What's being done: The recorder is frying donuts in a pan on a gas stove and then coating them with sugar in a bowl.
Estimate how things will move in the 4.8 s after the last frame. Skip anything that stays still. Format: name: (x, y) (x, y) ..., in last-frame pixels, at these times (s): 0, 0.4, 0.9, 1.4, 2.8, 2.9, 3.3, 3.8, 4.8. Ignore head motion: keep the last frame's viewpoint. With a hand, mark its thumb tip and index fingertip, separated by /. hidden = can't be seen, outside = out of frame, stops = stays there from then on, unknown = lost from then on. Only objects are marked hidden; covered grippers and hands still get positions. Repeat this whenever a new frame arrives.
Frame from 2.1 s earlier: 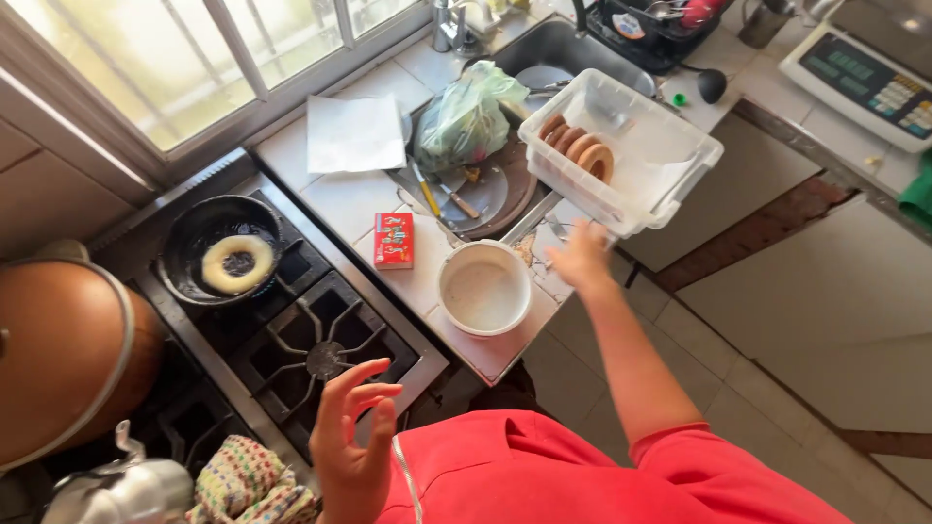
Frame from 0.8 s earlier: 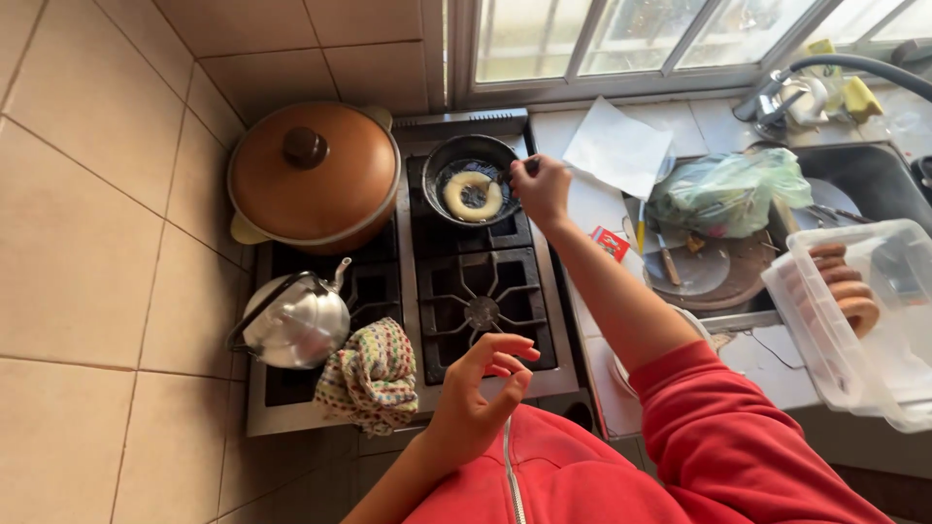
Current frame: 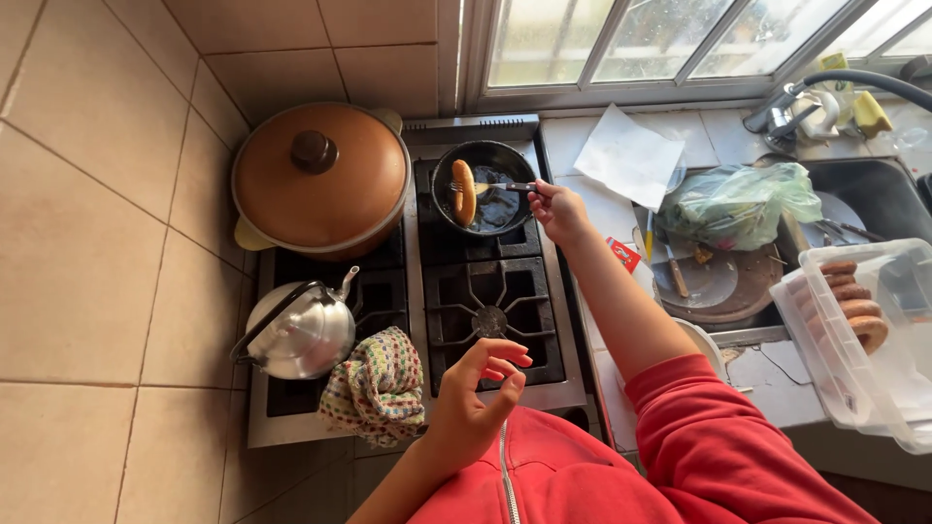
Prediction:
metal fork with dark handle: (508, 186) (535, 189) (529, 166) (520, 193) (542, 309) (523, 312) (513, 317) (536, 325) (700, 426)
ring donut: (463, 192) (479, 201) stops
left hand: (519, 377)/(520, 352) (527, 385)/(529, 358) (528, 389)/(530, 363) (527, 397)/(529, 373) (532, 394)/(503, 350) (536, 396)/(506, 348) (546, 413)/(524, 362) (529, 407)/(520, 359) (691, 499)/(687, 471)
right hand: (539, 180)/(533, 185) (551, 175)/(552, 185) (535, 157)/(538, 160) (515, 189)/(520, 183) (550, 336)/(545, 336) (536, 362)/(534, 350) (528, 379)/(521, 367) (544, 370)/(539, 356) (722, 477)/(709, 463)

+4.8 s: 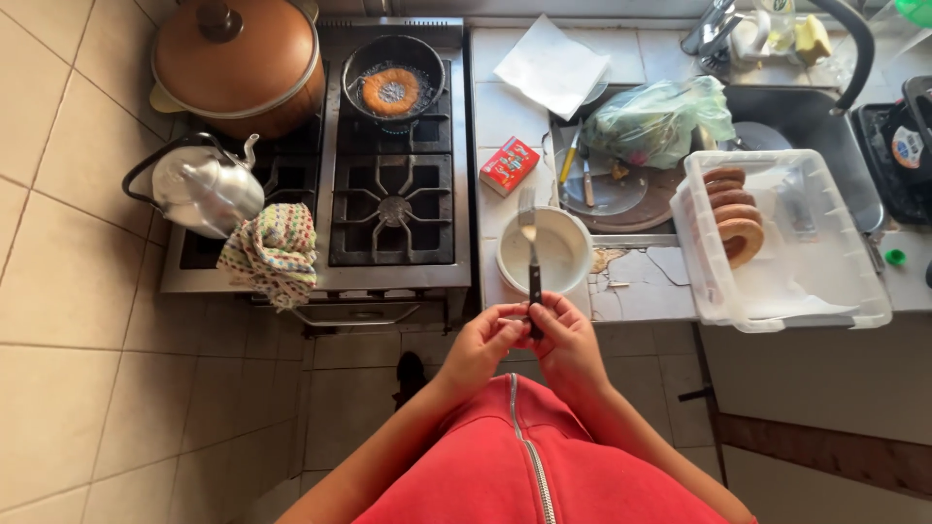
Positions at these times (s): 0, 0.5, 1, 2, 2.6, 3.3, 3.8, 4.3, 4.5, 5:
metal fork with dark handle: (532, 262) (554, 287) (485, 244) (398, 174) (391, 183) (385, 185) (384, 184) (382, 181) stops
left hand: (513, 322)/(525, 309) (542, 360)/(549, 342) (475, 310)/(486, 298) (387, 239)/(403, 234) (382, 250)/(397, 243) (377, 249)/(393, 242) stops
right hand: (542, 304)/(537, 295) (563, 335)/(557, 326) (494, 289)/(492, 280) (405, 219)/(406, 213) (397, 227)/(400, 220) (393, 228)/(396, 221) (393, 226)/(397, 219) stops

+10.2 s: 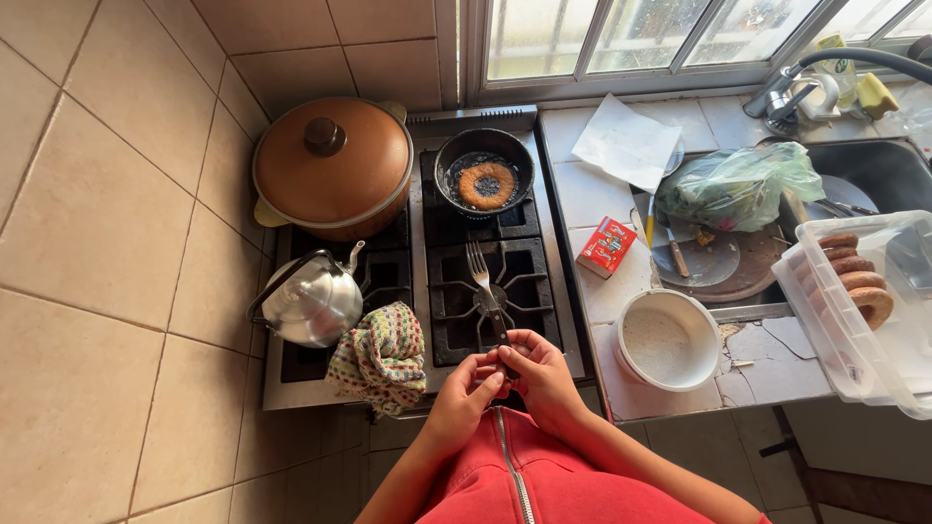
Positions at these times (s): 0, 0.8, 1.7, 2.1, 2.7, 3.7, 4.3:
metal fork with dark handle: (488, 300) (491, 298) (491, 298) (492, 298) (492, 297) (490, 299) (507, 261)
right hand: (507, 347)/(502, 340) (510, 346)/(505, 339) (510, 346)/(505, 338) (510, 346)/(505, 338) (510, 346)/(506, 337) (508, 346)/(504, 337) (532, 294)/(528, 287)

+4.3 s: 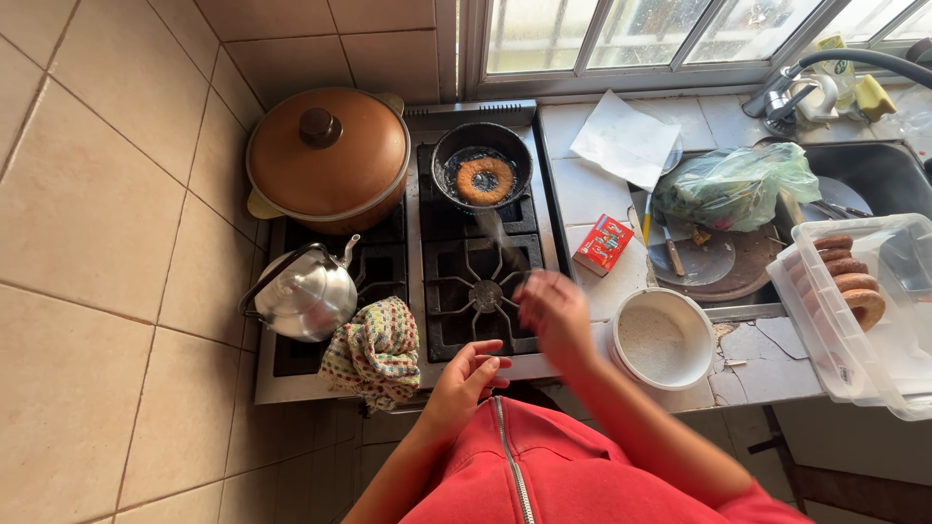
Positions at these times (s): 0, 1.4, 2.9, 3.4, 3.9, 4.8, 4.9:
metal fork with dark handle: (508, 253) (517, 172) (520, 165) (522, 193) (537, 190) (533, 204) (533, 204)
right hand: (533, 287)/(528, 279) (550, 175)/(540, 175) (530, 170)/(531, 164) (534, 203)/(534, 193) (551, 199)/(552, 191) (560, 227)/(555, 221) (561, 227)/(555, 222)

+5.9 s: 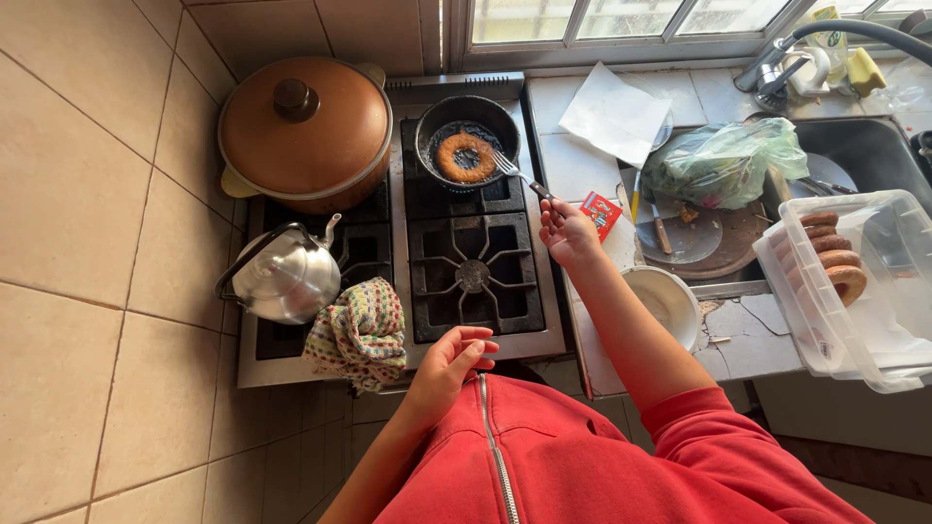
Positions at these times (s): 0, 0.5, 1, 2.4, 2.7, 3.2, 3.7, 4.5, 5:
left hand: (478, 343)/(490, 334) (480, 344)/(491, 335) (473, 341)/(486, 332) (474, 340)/(495, 354) stops

